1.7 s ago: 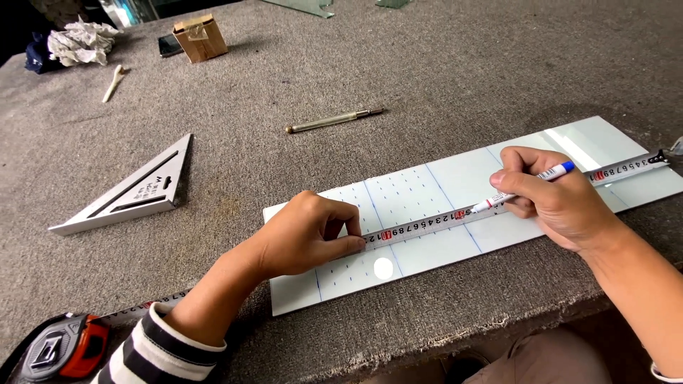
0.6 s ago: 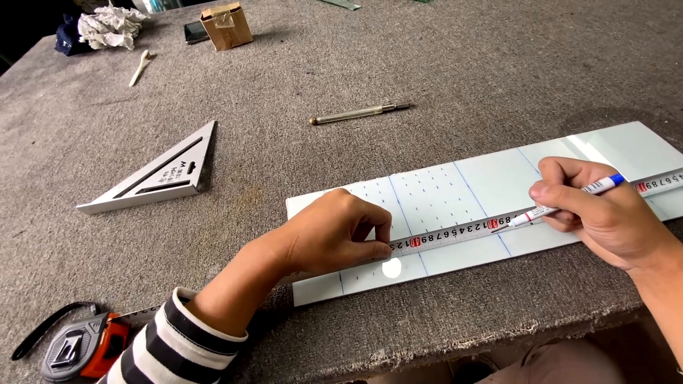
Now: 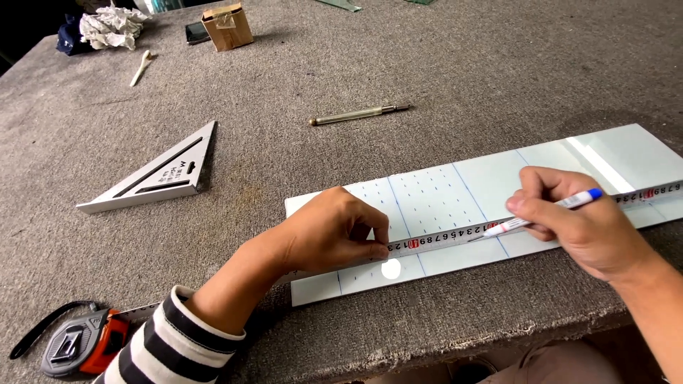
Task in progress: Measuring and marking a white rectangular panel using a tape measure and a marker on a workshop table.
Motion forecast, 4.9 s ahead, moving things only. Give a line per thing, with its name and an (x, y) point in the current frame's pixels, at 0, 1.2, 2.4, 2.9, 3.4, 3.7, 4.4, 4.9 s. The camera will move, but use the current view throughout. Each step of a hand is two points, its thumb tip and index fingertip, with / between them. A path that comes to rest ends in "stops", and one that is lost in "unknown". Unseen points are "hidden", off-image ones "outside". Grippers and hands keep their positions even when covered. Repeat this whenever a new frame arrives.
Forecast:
white marker with blue end: (539, 213) (498, 231) (503, 228) (519, 226) (515, 229) (515, 229) (516, 228) (530, 224)
right hand: (509, 205)/(546, 219) (466, 225)/(501, 238) (473, 221)/(512, 234) (487, 218)/(529, 230) (484, 220)/(522, 235) (484, 220)/(524, 235) (486, 219)/(527, 232) (501, 215)/(540, 230)

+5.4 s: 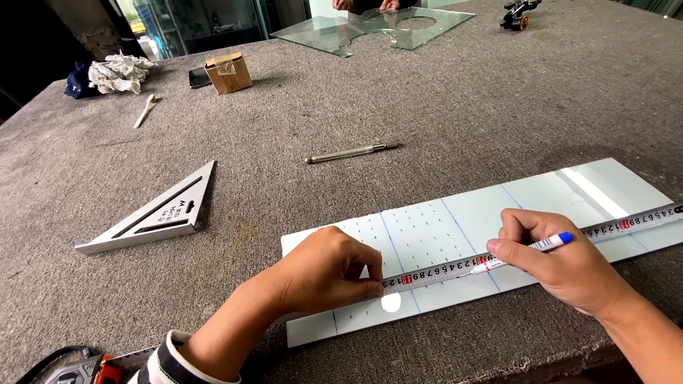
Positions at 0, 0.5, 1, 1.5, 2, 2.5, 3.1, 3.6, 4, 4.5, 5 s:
orange and grey tape measure: (85, 372) (84, 372) (85, 370) (92, 364) (95, 362) (95, 363) (139, 362) outside (105, 374) outside outside
white marker with blue end: (518, 255) (518, 256) (525, 253) (536, 251) (535, 252) (535, 252) (548, 240) (534, 236) (528, 244) (526, 251) (523, 250)
left hand: (380, 291)/(373, 293) (379, 291)/(373, 293) (381, 292)/(373, 293) (381, 292)/(373, 294) (380, 293)/(374, 294) (380, 292)/(373, 295) (382, 294)/(373, 294) (339, 278)/(342, 262) (152, 359)/(145, 329) (139, 363)/(147, 356) (200, 358)/(177, 319)
right hand: (489, 244)/(528, 259) (489, 246)/(528, 260) (497, 241)/(536, 256) (506, 240)/(545, 255) (505, 242)/(543, 256) (506, 243)/(544, 257) (534, 225)/(539, 243) (500, 255)/(501, 251) (498, 262)/(508, 266) (503, 269)/(511, 274) (499, 271)/(505, 274)

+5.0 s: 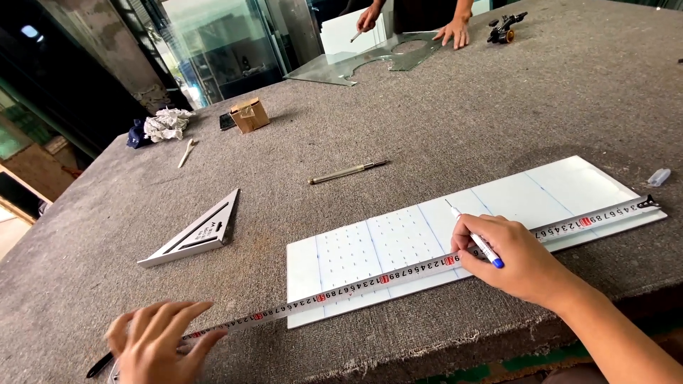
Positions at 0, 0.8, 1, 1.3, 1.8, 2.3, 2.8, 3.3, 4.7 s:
orange and grey tape measure: (144, 361) (150, 317) (141, 315) (136, 330) (130, 336) (133, 330) (136, 329) (137, 328) (140, 325)
white marker with blue end: (476, 237) (485, 230) (491, 226) (502, 213) (459, 262) (455, 264) (453, 265) (452, 266) (466, 260)
left hand: (226, 332)/(209, 303) (384, 288)/(367, 272) (382, 287)/(362, 282) (374, 282)/(358, 285) (374, 281)/(353, 285) stops
right hand: (458, 256)/(462, 258) (458, 246)/(467, 248) (467, 237)/(466, 242) (529, 200)/(490, 211) (434, 267)/(454, 271) (430, 262)/(457, 270) (428, 263)/(454, 271) (427, 264)/(453, 272) (441, 256)/(470, 264)

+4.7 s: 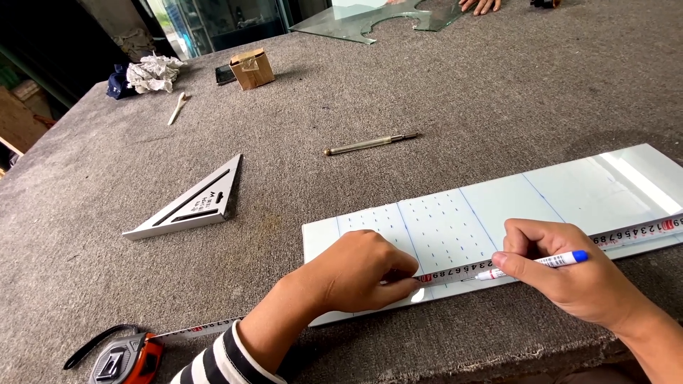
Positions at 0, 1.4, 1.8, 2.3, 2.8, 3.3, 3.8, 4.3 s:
orange and grey tape measure: (125, 362) (128, 357) (129, 357) (130, 355) (137, 347) (137, 346) (136, 348) outside
white marker with blue end: (528, 266) (547, 263) (547, 263) (568, 256) (566, 260) (566, 260) (577, 254) (613, 219)
left hand: (416, 282)/(384, 287) (416, 282)/(381, 286) (416, 282)/(381, 287) (417, 284)/(381, 287) (410, 282)/(379, 286) (412, 283)/(380, 286) (414, 285)/(381, 288) (309, 231)/(299, 244)
right hand: (494, 258)/(533, 271) (513, 253)/(549, 266) (512, 254)/(548, 268) (532, 246)/(574, 262) (531, 251)/(571, 265) (530, 252)/(570, 265) (541, 243)/(571, 262) (613, 198)/(576, 234)

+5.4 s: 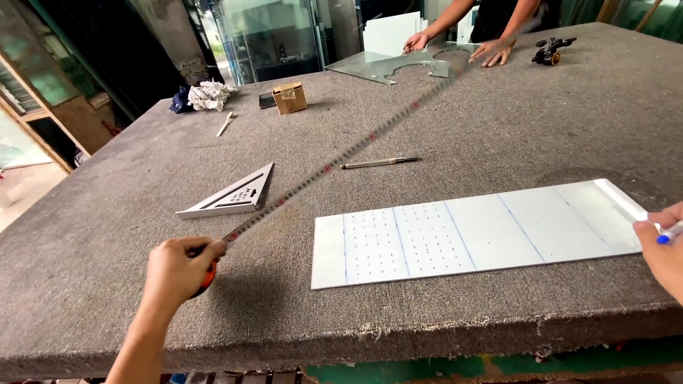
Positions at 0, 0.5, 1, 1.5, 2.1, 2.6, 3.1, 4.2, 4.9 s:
orange and grey tape measure: (201, 269) (122, 295) (202, 254) (151, 267) (124, 270) (124, 260) (126, 258) (115, 269) (116, 263)
white marker with blue end: (671, 233) (651, 210) (573, 247) (579, 243) (567, 211) (552, 201) (551, 200) (549, 192) (557, 202)
white rectangular panel: (475, 233) (459, 239) (381, 257) (378, 257) (386, 255) stops
left hand: (224, 247)/(222, 250) (147, 264)/(143, 269) (231, 238)/(230, 240) (178, 257)/(181, 262) (147, 268)/(138, 253) (227, 240)/(228, 214) (268, 250)/(265, 230) (291, 201)/(290, 201) (346, 229)/(342, 224)
right hand: (640, 221)/(658, 223) (607, 215)/(630, 223) (534, 260)/(566, 265) (540, 246)/(568, 258) (537, 225)/(562, 229) (525, 216)/(547, 217) (521, 214)/(541, 218) (519, 206)/(544, 210) (538, 205)/(532, 192)

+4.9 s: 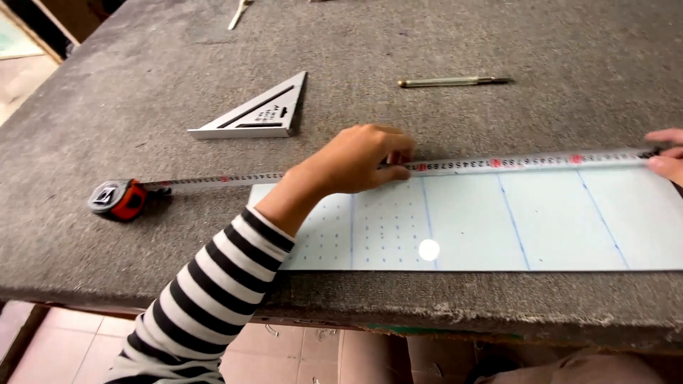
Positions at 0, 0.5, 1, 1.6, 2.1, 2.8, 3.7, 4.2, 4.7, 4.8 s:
orange and grey tape measure: (117, 199) (115, 198) (128, 191) (137, 184) (134, 184) (137, 182) (147, 180) (150, 180) stops
white marker with blue end: (681, 160) (551, 136) (529, 154) (519, 157) (497, 156) (494, 159) (492, 158) (508, 154) stops
right hand: (650, 161)/(644, 142) (541, 111)/(518, 142) (501, 151)/(504, 159) (486, 154)/(518, 161) (467, 148)/(499, 158) (465, 151)/(497, 161) (463, 150)/(496, 162) (479, 146)/(513, 157) stops

